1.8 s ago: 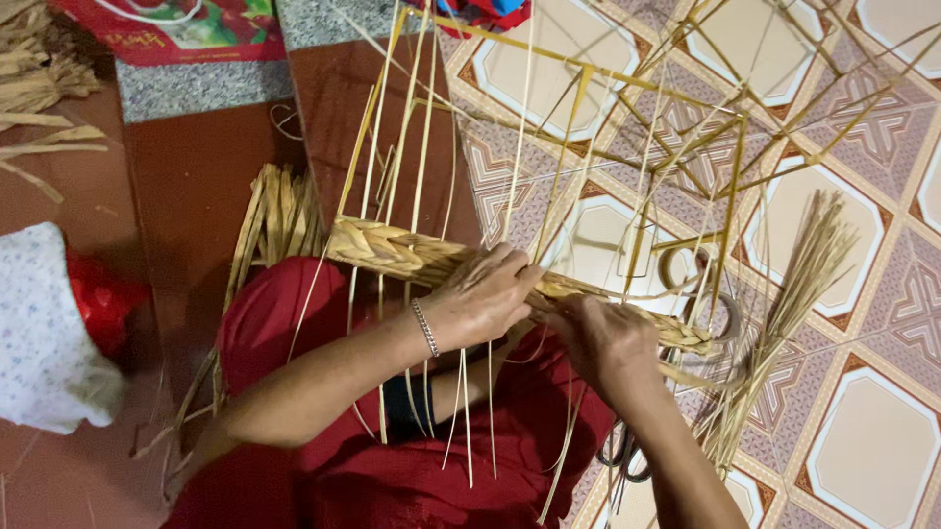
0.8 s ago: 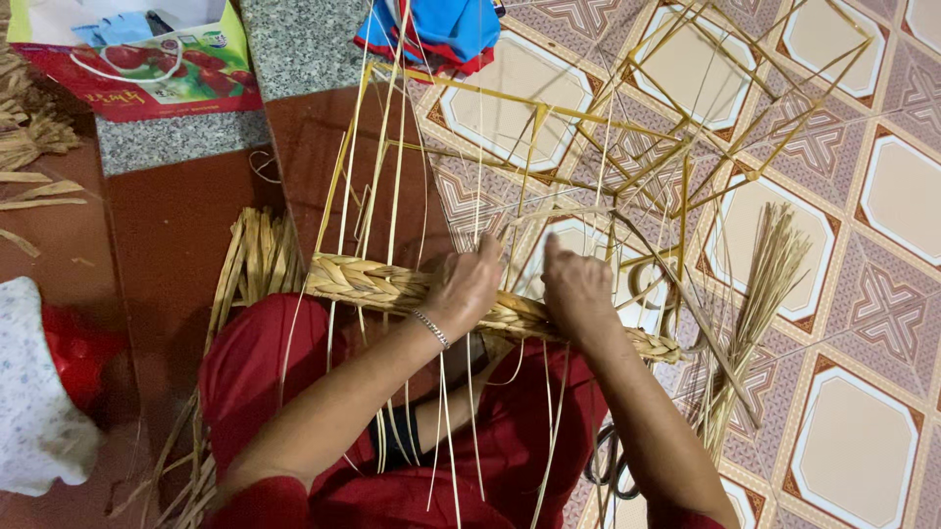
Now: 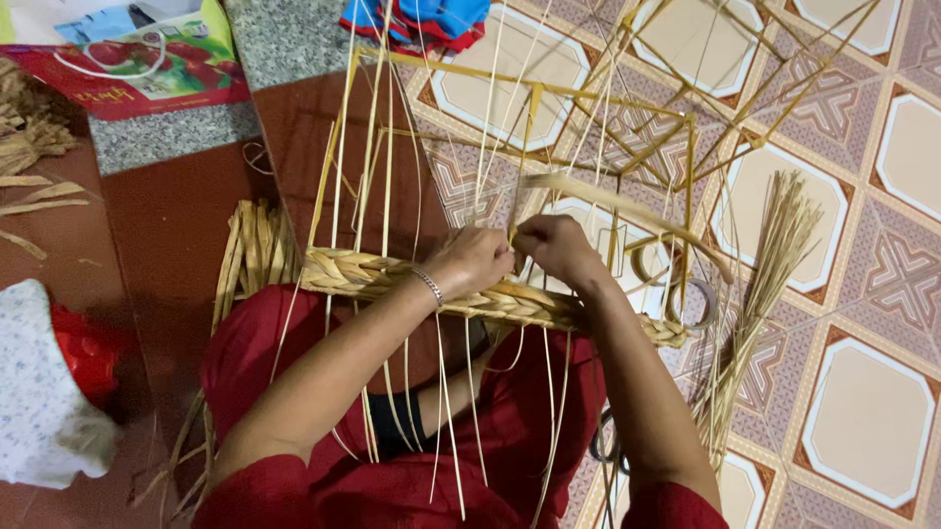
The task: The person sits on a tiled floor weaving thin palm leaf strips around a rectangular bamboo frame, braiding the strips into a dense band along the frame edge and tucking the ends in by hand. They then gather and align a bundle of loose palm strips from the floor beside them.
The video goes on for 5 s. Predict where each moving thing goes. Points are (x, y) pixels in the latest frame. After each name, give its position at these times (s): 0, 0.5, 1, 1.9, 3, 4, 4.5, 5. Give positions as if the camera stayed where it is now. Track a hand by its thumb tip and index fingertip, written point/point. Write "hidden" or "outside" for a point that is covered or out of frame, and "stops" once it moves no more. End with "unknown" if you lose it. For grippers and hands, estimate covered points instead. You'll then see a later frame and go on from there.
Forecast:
rectangular basket frame with braided band: (500, 220) (494, 211) (491, 216) (502, 215) (505, 212) (506, 203) stops
flat palm leaf strip: (617, 206) (475, 215) (532, 270) (593, 257) (682, 323) (689, 314) stops
left hand: (507, 258)/(493, 269) (506, 258)/(496, 261) (495, 260)/(487, 272) (333, 239)/(307, 209) (346, 262)/(326, 231) (360, 266)/(356, 260) stops
right hand: (523, 245)/(520, 237) (588, 292)/(582, 262) (648, 311)/(643, 349) (676, 303)/(665, 289) (545, 298)/(540, 288) (422, 264)/(419, 259) (415, 282)/(412, 275) (419, 269)/(421, 265)

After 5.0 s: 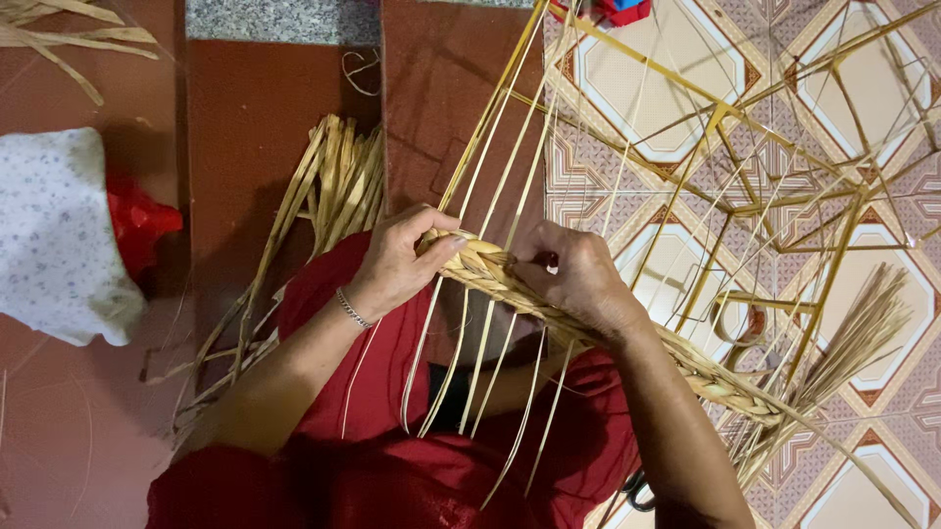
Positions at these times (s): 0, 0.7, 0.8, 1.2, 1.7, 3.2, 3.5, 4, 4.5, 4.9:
flat palm leaf strip: (787, 411) (787, 411) (787, 411) (787, 411) (787, 411) (715, 385) (695, 394) (720, 402) (708, 377) (718, 324)
left hand: (462, 241)/(457, 235) (466, 241)/(458, 220) (476, 251)/(467, 226) (494, 268)/(497, 255) (493, 323)/(510, 252) (622, 301)/(610, 290) (606, 289)/(598, 288) (605, 292)/(604, 297) (609, 319)/(627, 310) (618, 338)/(610, 325)
right hand: (522, 269)/(526, 265) (524, 264)/(524, 253) (528, 269)/(525, 247) (604, 336)/(612, 321) (591, 345)/(615, 326) (685, 368)/(703, 362) (672, 387)/(673, 381) (658, 403)/(685, 389) (741, 376)/(733, 367) (730, 329)/(721, 328)

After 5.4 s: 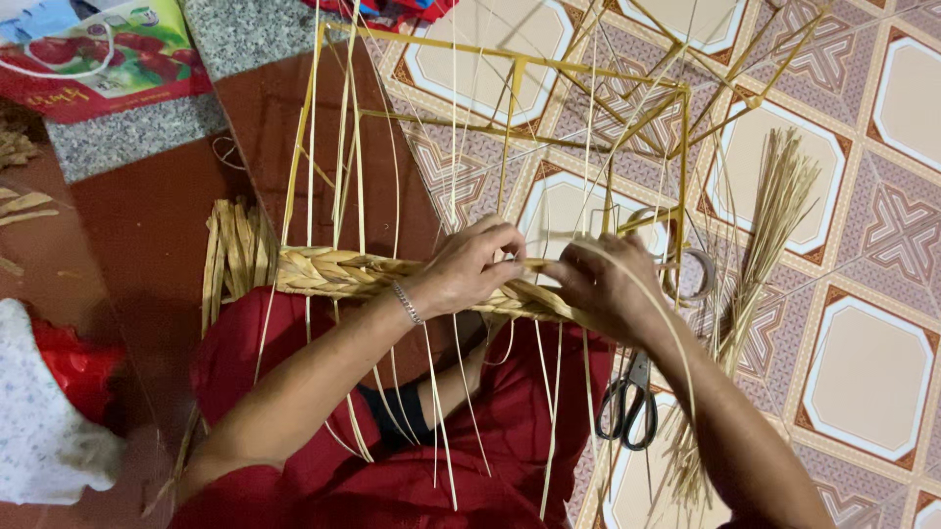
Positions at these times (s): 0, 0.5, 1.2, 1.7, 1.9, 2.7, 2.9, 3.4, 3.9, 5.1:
flat palm leaf strip: (603, 257) (567, 313) (576, 318) (576, 318) (576, 318) (576, 318) (576, 318) (576, 318) (576, 318) hidden
long palm leaf strip: hidden hidden hidden hidden hidden (196, 266) (228, 310) (536, 175) hidden (507, 296)
left hand: (520, 266)/(513, 261) (522, 256)/(508, 257) (271, 165)/(274, 151) (243, 307)/(242, 309) (250, 307)/(247, 310) (192, 325)/(189, 310) (210, 335)/(199, 318) (250, 386)/(248, 382) (195, 251)/(198, 240) (505, 296)/(498, 289)
right hand: (552, 277)/(568, 273) (552, 303)/(560, 309) (662, 340)/(687, 322) (606, 381)/(621, 356) (580, 381)/(592, 355) (355, 313)/(346, 270) (300, 258)/(307, 213) (718, 109)/(701, 93) outside (524, 284)/(554, 291)

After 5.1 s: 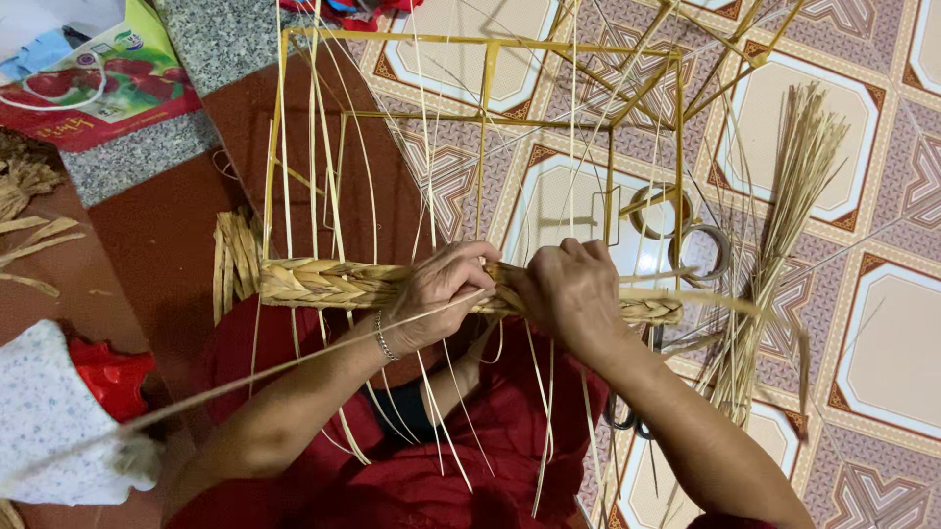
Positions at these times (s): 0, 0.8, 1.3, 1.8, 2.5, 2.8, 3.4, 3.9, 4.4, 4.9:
rectangular basket frame with braided band: (473, 184) (473, 181) (471, 183) (474, 175) (491, 171) (484, 172) (477, 178) stops
long palm leaf strip: (493, 291) (609, 295) (687, 197) (563, 121) (598, 146) (620, 169) (618, 319) (666, 318) (644, 323) (628, 315)
left hand: (490, 291)/(481, 285) (505, 278)/(523, 269) (507, 262)/(521, 256) (507, 246)/(507, 213) (562, 251)/(557, 251) (545, 239)/(555, 225) (548, 252)/(530, 249) (528, 255)/(542, 239) (562, 260)/(549, 271) (529, 300)/(559, 265)
right hand: (512, 276)/(543, 283) (556, 331)/(567, 314) (668, 219)/(681, 226) (559, 215)/(551, 211) (542, 225)/(547, 171) (549, 249)/(549, 221) (565, 289)/(584, 305) (690, 326)/(742, 358) (588, 340)/(599, 321) (595, 313)/(599, 290)

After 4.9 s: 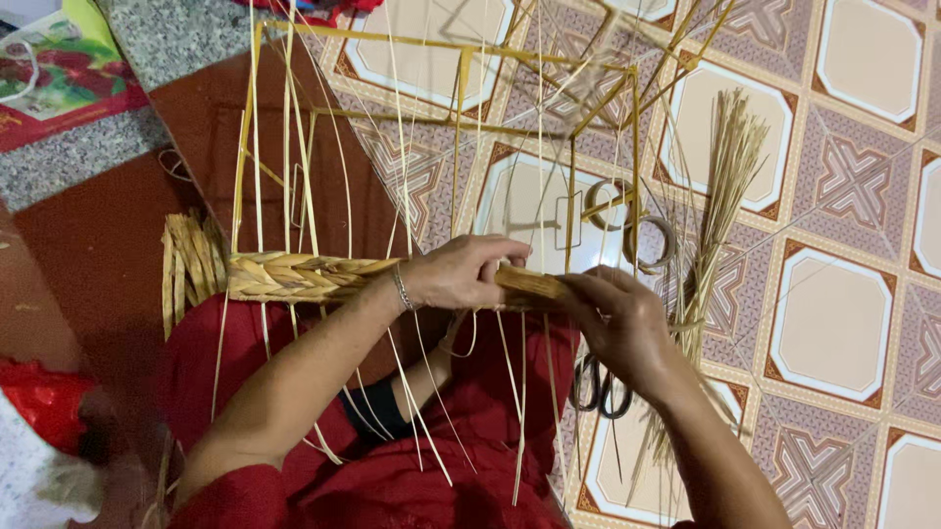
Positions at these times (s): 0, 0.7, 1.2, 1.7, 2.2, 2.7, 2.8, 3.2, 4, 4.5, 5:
long palm leaf strip: (588, 297) (692, 224) (600, 289) (598, 302) (644, 326) (633, 312) (633, 312) (616, 319) (637, 317) (688, 259) (580, 211)
left hand: (496, 290)/(523, 257) (525, 288)/(521, 277) (525, 265)/(527, 258) (502, 261)/(514, 264) (541, 253)/(514, 266) (523, 240)/(519, 231) (521, 259)/(514, 252) (533, 252)/(512, 261) (543, 259)/(537, 270) (542, 288)/(551, 265) (541, 265)/(524, 261)
right hand: (559, 297)/(562, 275) (552, 255)/(550, 237) (555, 269)/(562, 276) (549, 283)/(569, 299) (667, 335)/(663, 349) (709, 321)/(712, 306) (663, 316)/(671, 300) (571, 300)/(603, 318) (565, 337)/(570, 325) (587, 280)/(582, 262) (569, 254)/(572, 223)

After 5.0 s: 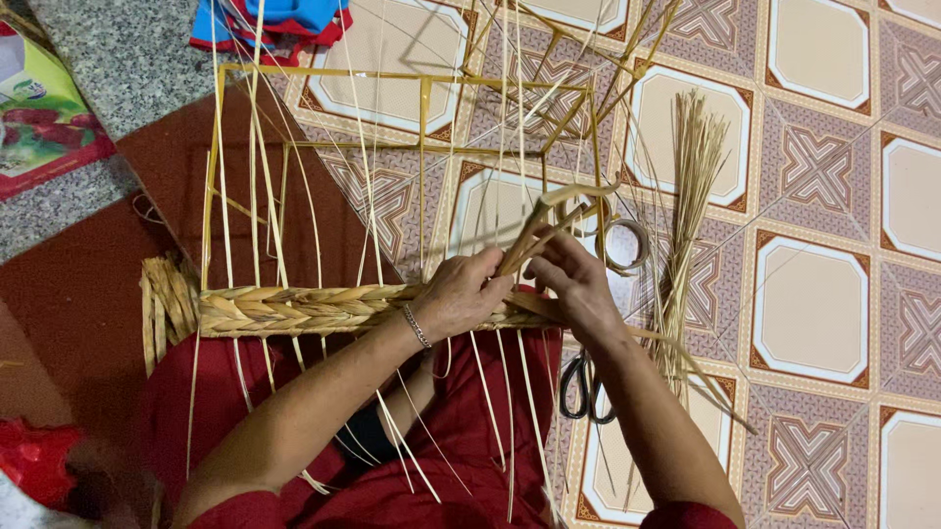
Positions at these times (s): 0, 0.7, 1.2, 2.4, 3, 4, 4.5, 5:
long palm leaf strip: (544, 220) (631, 184) (601, 317) (607, 333) (649, 237) (621, 191) (627, 185) (608, 331)
left hand: (510, 277)/(494, 274) (510, 302)/(510, 301) (519, 295)/(510, 285) (494, 281)/(517, 268) (524, 294)/(529, 295) (537, 302)/(539, 298) (539, 290)/(535, 289) (535, 282)/(529, 283)
right hand: (535, 263)/(537, 232) (518, 296)/(521, 245) (536, 301)/(561, 288) (550, 352)/(572, 330) (588, 285)/(592, 282) (607, 269)/(620, 209) (557, 296)/(568, 277) (565, 311)/(589, 326)

